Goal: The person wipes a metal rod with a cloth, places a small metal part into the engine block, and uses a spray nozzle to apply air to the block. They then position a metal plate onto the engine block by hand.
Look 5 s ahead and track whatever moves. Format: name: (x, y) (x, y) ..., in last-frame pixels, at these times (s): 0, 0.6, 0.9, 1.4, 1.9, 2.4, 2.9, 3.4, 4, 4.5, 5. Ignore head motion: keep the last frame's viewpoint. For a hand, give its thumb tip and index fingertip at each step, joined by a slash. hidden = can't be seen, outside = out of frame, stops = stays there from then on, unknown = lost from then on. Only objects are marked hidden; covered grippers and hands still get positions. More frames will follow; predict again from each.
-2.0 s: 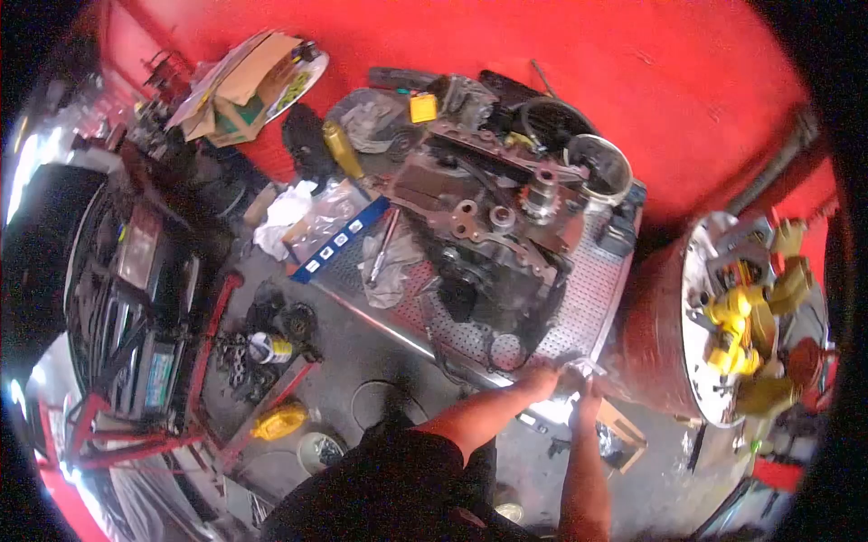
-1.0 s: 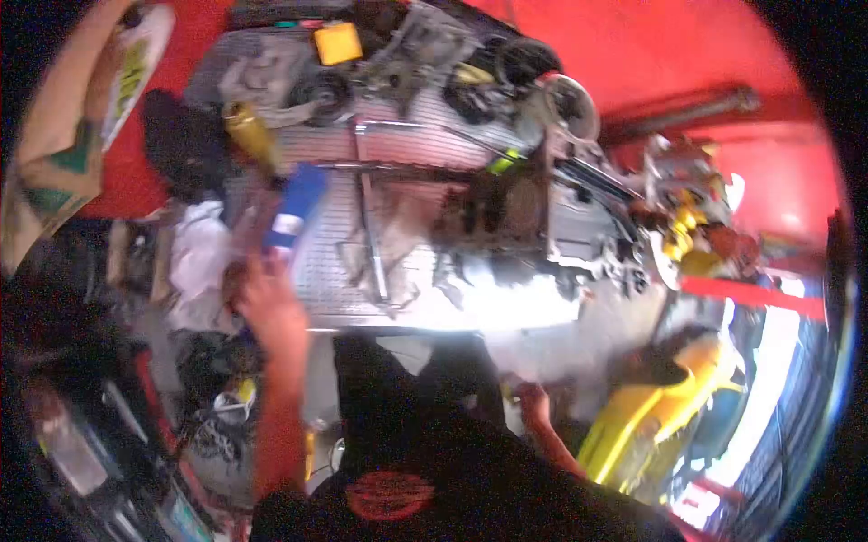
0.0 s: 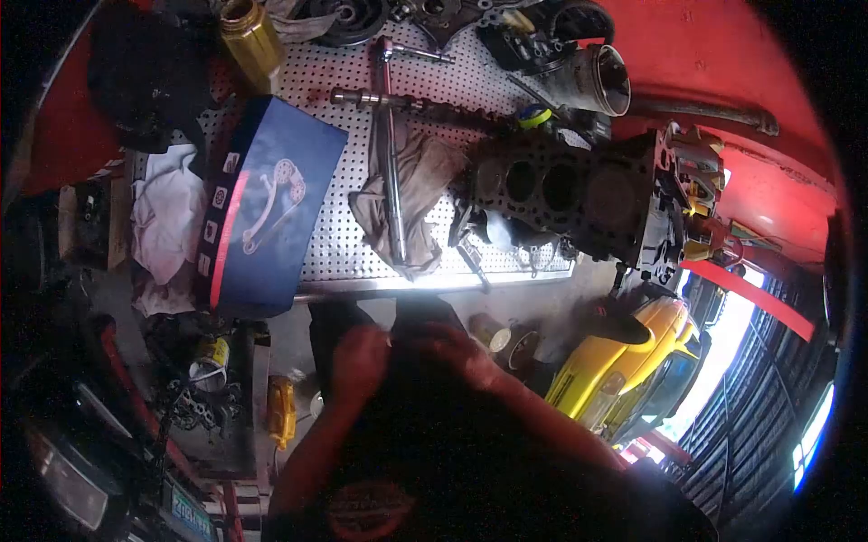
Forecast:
small dark metal plunger: hidden hidden (395, 352) (447, 342) (445, 288) (395, 244) (391, 250) (395, 257) (382, 243) (371, 231) (396, 220)
left hand: (384, 341)/(380, 333) (377, 344)/(376, 325) (411, 347)/(406, 330) (458, 342)/(453, 340) (387, 243)/(388, 236) (395, 251)/(395, 244) (388, 243)/(389, 249) (381, 256)/(391, 254) (365, 241)/(364, 244) (377, 233)/(374, 228) (407, 213)/(402, 206)
right hand: (433, 348)/(426, 327) (451, 361)/(452, 342) (428, 358)/(428, 332) (458, 356)/(463, 344) (455, 293)/(453, 282) (401, 253)/(397, 239) (398, 255)/(395, 243) (396, 260)/(398, 248) (410, 253)/(417, 230) (406, 181)/(411, 167) (404, 183)/(412, 169)

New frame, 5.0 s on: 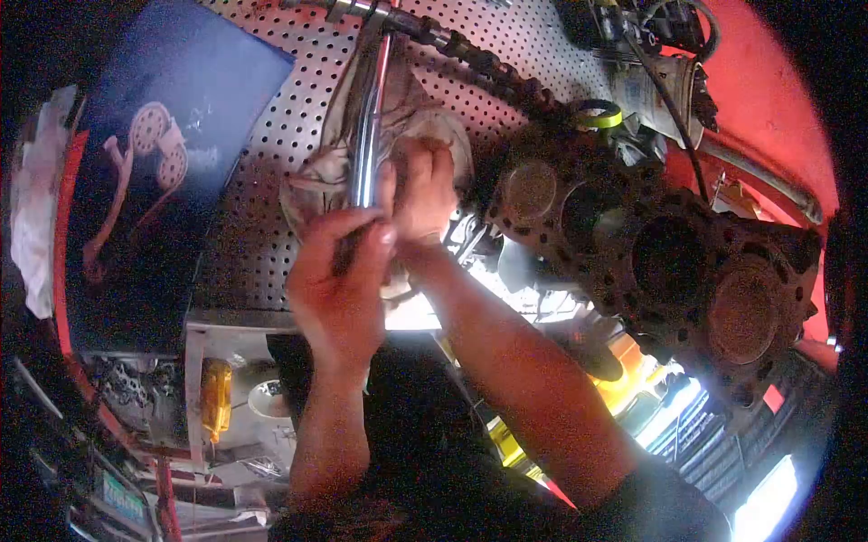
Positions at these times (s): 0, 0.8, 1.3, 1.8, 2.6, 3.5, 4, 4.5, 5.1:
dirty beige rag: (373, 169) (365, 194) (357, 183) (361, 188) (361, 168) (385, 195) stops
small dark metal plunger: (355, 244) (471, 186) (477, 191) (483, 196) hidden hidden hidden hidden hidden
left hand: (379, 234)/(371, 218) (477, 202)/(471, 198) (479, 218)/(483, 201) (479, 229)/(478, 220) (466, 226)/(457, 195) (287, 411)/(272, 393) (267, 312)/(243, 292) (403, 193)/(363, 174) outside
right hand: (388, 168)/(406, 146) (398, 184)/(421, 160) (396, 192)/(419, 172) (390, 178)/(411, 154) (389, 172)/(409, 156) (447, 329)/(459, 303) (446, 390)/(481, 366) (427, 383)/(449, 345) outside

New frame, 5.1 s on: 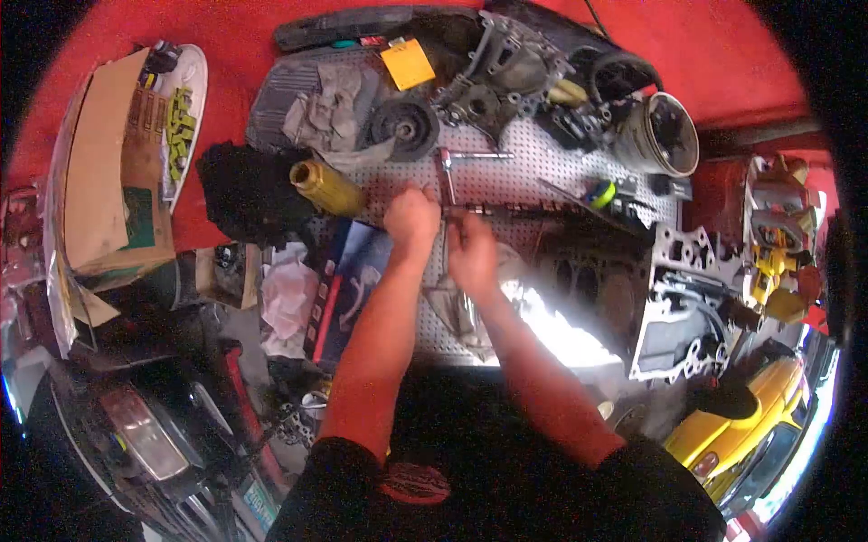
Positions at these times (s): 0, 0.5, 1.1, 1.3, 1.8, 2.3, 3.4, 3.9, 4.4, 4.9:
chrome socket extension bar: (481, 156) (475, 153) (457, 214) (451, 238) (433, 299) (531, 305) (515, 290) (474, 298) (432, 306) (432, 306)
chrome torque wrench: (449, 196) (456, 226) (460, 258) (459, 260) (454, 253) stops
left hand: (428, 187)/(414, 195) (449, 164)/(445, 170) (450, 168)/(442, 173) (446, 174)/(436, 180) (450, 306)/(458, 309) (533, 321)/(520, 305) (518, 307)/(515, 300) (472, 326)/(460, 319) (502, 305)/(494, 297) (522, 307)/(519, 297)
right hand: (454, 227)/(457, 212) (463, 165)/(463, 150) (433, 169)/(439, 166) (422, 142)/(430, 134) (448, 342)/(450, 319) (574, 390)/(562, 377) (564, 405)/(560, 387) (571, 406)/(567, 393) (641, 386)/(644, 376) (576, 389)/(577, 373)

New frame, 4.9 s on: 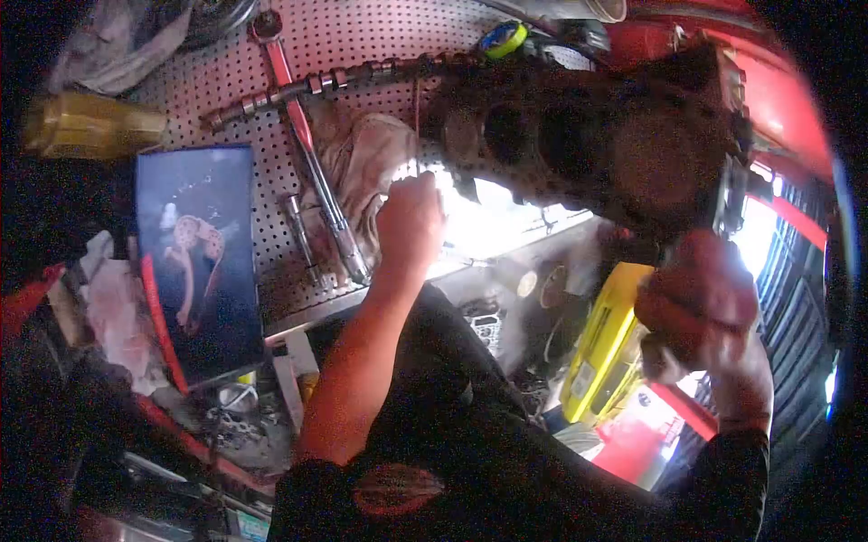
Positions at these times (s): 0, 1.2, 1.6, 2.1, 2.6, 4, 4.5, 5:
left hand: (438, 195)/(429, 180) (455, 347)/(440, 340) (464, 315)/(458, 289) (401, 191)/(405, 182) (427, 163)/(417, 157) (416, 172)/(410, 171) (409, 200)/(410, 196) (414, 179)/(410, 169)
right hand: (644, 330)/(646, 304) (585, 202)/(583, 201) (449, 379)/(445, 353) (510, 214)/(518, 218) (505, 221)/(517, 223) (502, 224)/(510, 229) (503, 220)/(514, 224) (510, 216)/(518, 221)

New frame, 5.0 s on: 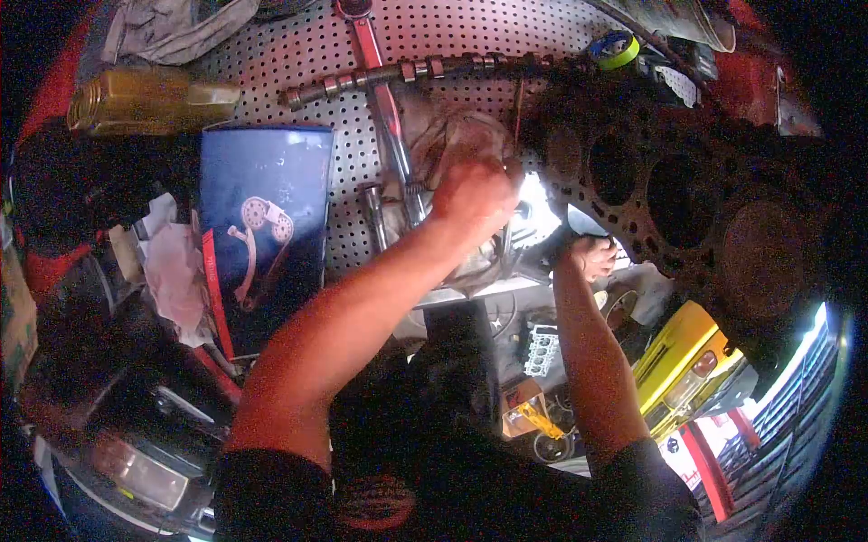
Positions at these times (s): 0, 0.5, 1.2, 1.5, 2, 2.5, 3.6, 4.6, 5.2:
chrome socket extension bar: (376, 217) (376, 217) (376, 217) (375, 223) (373, 234) (536, 193) (525, 195) (525, 193) (537, 195)
left hand: (504, 190)/(502, 178) (498, 203)/(496, 197) (476, 189)/(474, 184) (385, 217)/(360, 200) (400, 269)/(373, 269) (541, 221)/(535, 226) (531, 228)/(525, 231) (541, 228)/(532, 219) (549, 235)/(539, 226)

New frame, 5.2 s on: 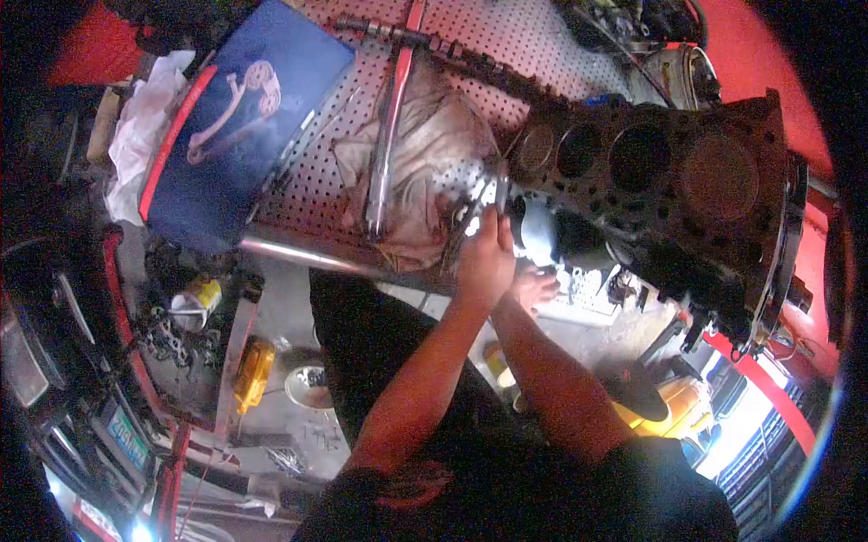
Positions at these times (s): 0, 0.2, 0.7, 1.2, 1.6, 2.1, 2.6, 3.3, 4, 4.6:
chrome socket extension bar: (500, 192) (474, 185) (481, 168) (494, 178) (490, 180) (490, 182) (483, 184) (493, 182) (484, 191) (480, 182)
left hand: (503, 223)/(495, 215) (479, 211)/(472, 200) (487, 203)/(475, 178) (494, 210)/(489, 187) (491, 213)/(479, 189) (496, 212)/(490, 186) (489, 216)/(476, 190) (499, 213)/(490, 187) (494, 212)/(479, 186) (487, 207)/(476, 181)

